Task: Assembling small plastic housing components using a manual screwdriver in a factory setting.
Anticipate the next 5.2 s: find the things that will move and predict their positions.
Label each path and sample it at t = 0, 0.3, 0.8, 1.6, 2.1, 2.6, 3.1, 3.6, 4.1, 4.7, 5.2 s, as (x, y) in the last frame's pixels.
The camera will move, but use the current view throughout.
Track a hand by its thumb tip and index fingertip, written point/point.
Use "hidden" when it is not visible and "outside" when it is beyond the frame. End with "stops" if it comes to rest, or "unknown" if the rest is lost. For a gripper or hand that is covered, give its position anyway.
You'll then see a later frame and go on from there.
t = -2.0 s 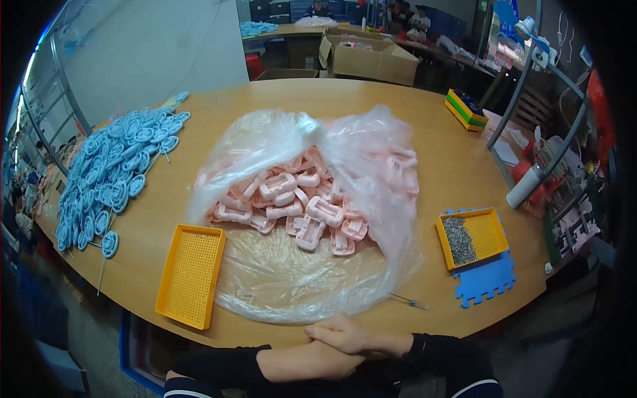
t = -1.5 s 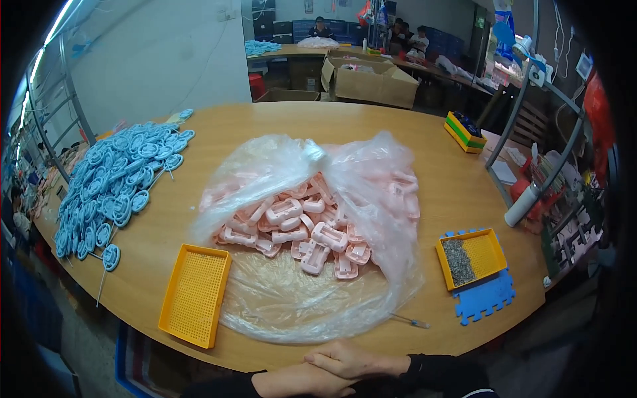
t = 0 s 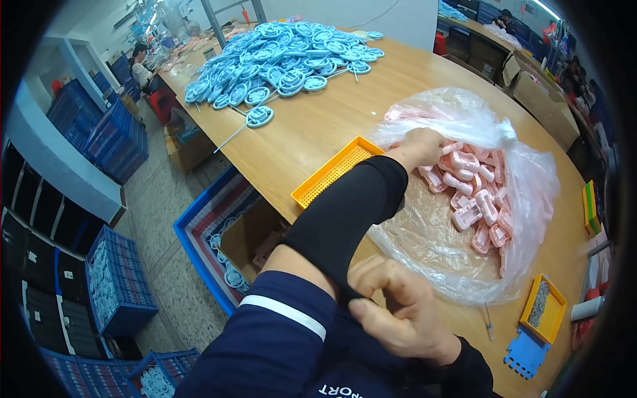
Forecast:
left hand: (440, 151)/(441, 149) (407, 130)/(410, 129) (409, 112)/(407, 112) (337, 25)/(341, 25) (327, 12)/(337, 14) (344, 38)/(345, 36) (338, 76)/(339, 75) (342, 74)/(343, 71) (385, 93)/(390, 90) (424, 153)/(428, 146) (460, 226)/(466, 195)
right hand: (351, 301)/(367, 294) (333, 323)/(337, 318) (279, 336)/(270, 322) (301, 292)/(316, 286) (270, 229)/(272, 225) (347, 278)/(316, 264) (264, 253)/(265, 242) (256, 305)/(261, 292) (384, 252)/(385, 247) (436, 287)/(435, 284) (474, 251)/(474, 247)

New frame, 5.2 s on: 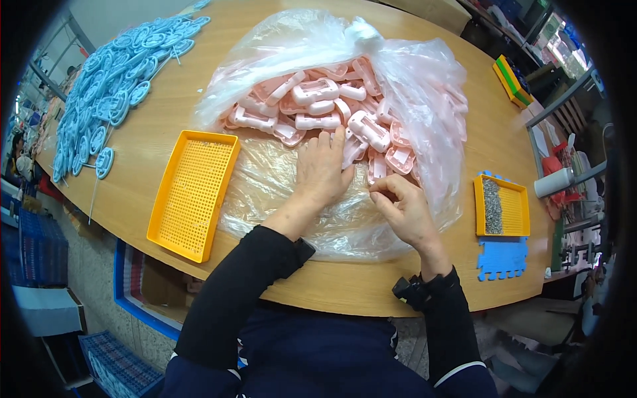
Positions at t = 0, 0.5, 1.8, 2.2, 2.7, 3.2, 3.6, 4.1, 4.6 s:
pink plastic housing: (351, 149) (339, 214) (357, 228) (354, 228) (354, 226) (358, 216) (360, 202) (335, 210) (342, 235)
left hand: (350, 167)/(341, 130) (317, 218)/(349, 202) (342, 223)/(335, 213) (342, 220)/(334, 212) (337, 214)/(329, 210) (340, 199)/(343, 200) (343, 188)/(342, 184) (320, 194)/(338, 191) (332, 218)/(347, 207)
right hand: (377, 195)/(377, 190) (353, 207)/(350, 171) (363, 237)/(356, 203) (362, 236)/(354, 202) (361, 236)/(353, 200) (366, 226)/(357, 193) (364, 211)/(362, 187) (377, 234)/(383, 204) (374, 239)/(379, 217)

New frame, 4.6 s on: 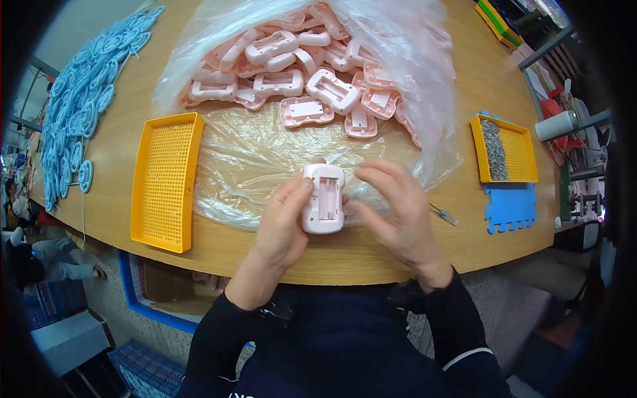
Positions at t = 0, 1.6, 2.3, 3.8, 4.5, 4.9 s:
pink plastic housing: (323, 199) (321, 202) (316, 204) (331, 210) (327, 212) (331, 210)
small screwdriver: (444, 214) (444, 214) (444, 214) (443, 225) (360, 206) (347, 178)
left hand: (309, 182)/(328, 166) (304, 186)/(317, 164) (299, 189)/(311, 166) (319, 196)/(338, 186) (322, 209)/(330, 184) (320, 211)/(328, 179)
right hand: (362, 200)/(363, 172) (336, 188)/(339, 180) (333, 204)/(326, 184) (441, 228)/(436, 218) (377, 218)/(352, 189) (340, 197)/(332, 171)

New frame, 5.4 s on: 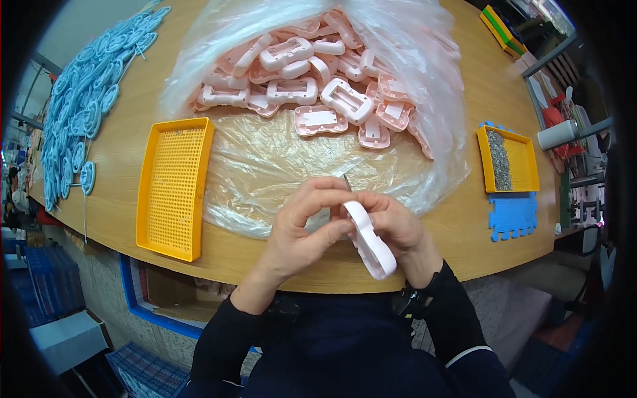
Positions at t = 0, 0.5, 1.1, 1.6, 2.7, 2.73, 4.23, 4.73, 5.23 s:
pink plastic housing: (369, 240) (358, 261) (282, 211) (303, 206) (314, 209) (315, 209) (318, 214) (315, 215) (295, 232)
small screwdriver: (350, 191) (336, 214) (324, 147) (327, 146) (332, 180) (333, 180) (335, 187) (327, 197) (309, 214)
left hand: (347, 228)/(351, 201) (330, 240)/(333, 219) (270, 198)/(268, 170) (286, 196)/(284, 172) (301, 200)/(293, 173) (301, 199)/(293, 173) (309, 210)/(297, 172) (314, 215)/(320, 195) (292, 232)/(299, 209)
right hand: (356, 219)/(332, 205) (344, 239)/(318, 228) (335, 154)/(330, 144) (338, 149)/(338, 143) (331, 191)/(333, 185) (332, 191)/(333, 185) (333, 198)/(333, 187) (331, 205)/(326, 185) (311, 220)/(311, 199)

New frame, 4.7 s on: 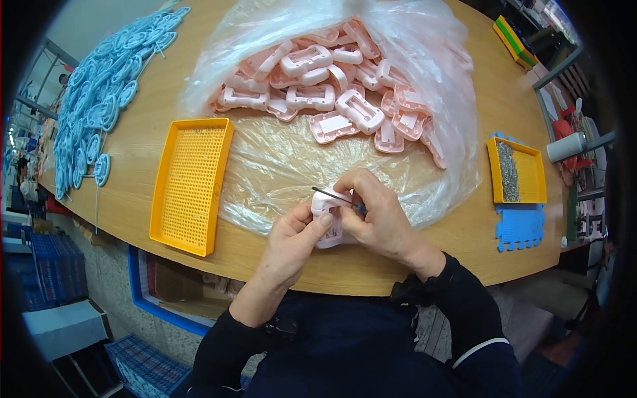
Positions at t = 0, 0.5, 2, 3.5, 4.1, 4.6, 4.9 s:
pink plastic housing: (329, 217) (310, 233) hidden hidden hidden hidden hidden
pink plastic housing: (359, 110) (359, 110) (356, 154) (365, 188) (366, 179) (351, 180) (327, 182)
small screwdriver: (342, 200) (327, 216) hidden (401, 160) (401, 155) (376, 168) (360, 176)
left hand: (328, 217)/(335, 199) (306, 233)/(314, 211) (357, 181)/(357, 167) (347, 193)/(335, 159) (347, 170)/(350, 158) (325, 159)/(338, 152) (311, 168)/(339, 166)
right hand: (345, 209)/(341, 189) (325, 222)/(327, 202) (374, 174)/(352, 153) (372, 187)/(374, 175) (371, 178)/(375, 167) (350, 194)/(360, 166) (363, 195)/(361, 165)

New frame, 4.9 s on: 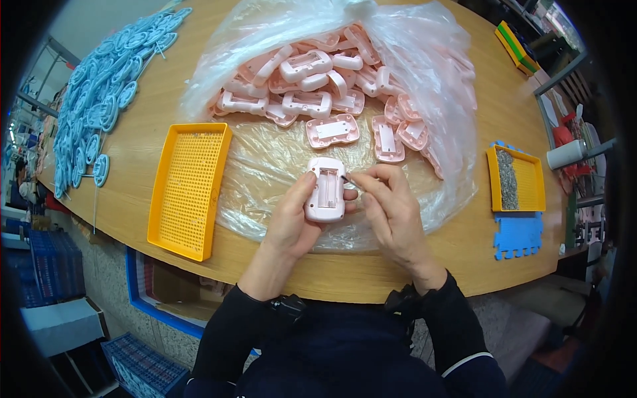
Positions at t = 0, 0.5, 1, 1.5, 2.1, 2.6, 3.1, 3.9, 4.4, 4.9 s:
pink plastic housing: (325, 189) (329, 194) (326, 197) (324, 201) (319, 212) (333, 220) (338, 223) (337, 222) (341, 219) (336, 234)
small screwdriver: (358, 185) (348, 189) (356, 196) (360, 200) (358, 216) (366, 200) (347, 205) (366, 196) (363, 193) (361, 210)
left hand: (309, 175)/(337, 173) (318, 184)/(335, 171) (321, 186)/(332, 170) (331, 196)/(335, 169) (332, 228)/(331, 222) (328, 223)/(317, 174) (332, 225)/(329, 184) (333, 230)/(329, 180) (338, 229)/(328, 186) (331, 240)/(340, 215)
right hand: (360, 204)/(359, 174) (358, 200)/(341, 172) (364, 200)/(343, 175) (377, 207)/(349, 193) (350, 225)/(342, 214) (359, 206)/(360, 203) (356, 208)/(356, 201) (357, 210)/(351, 188) (357, 209)/(354, 194) (355, 225)/(352, 208)

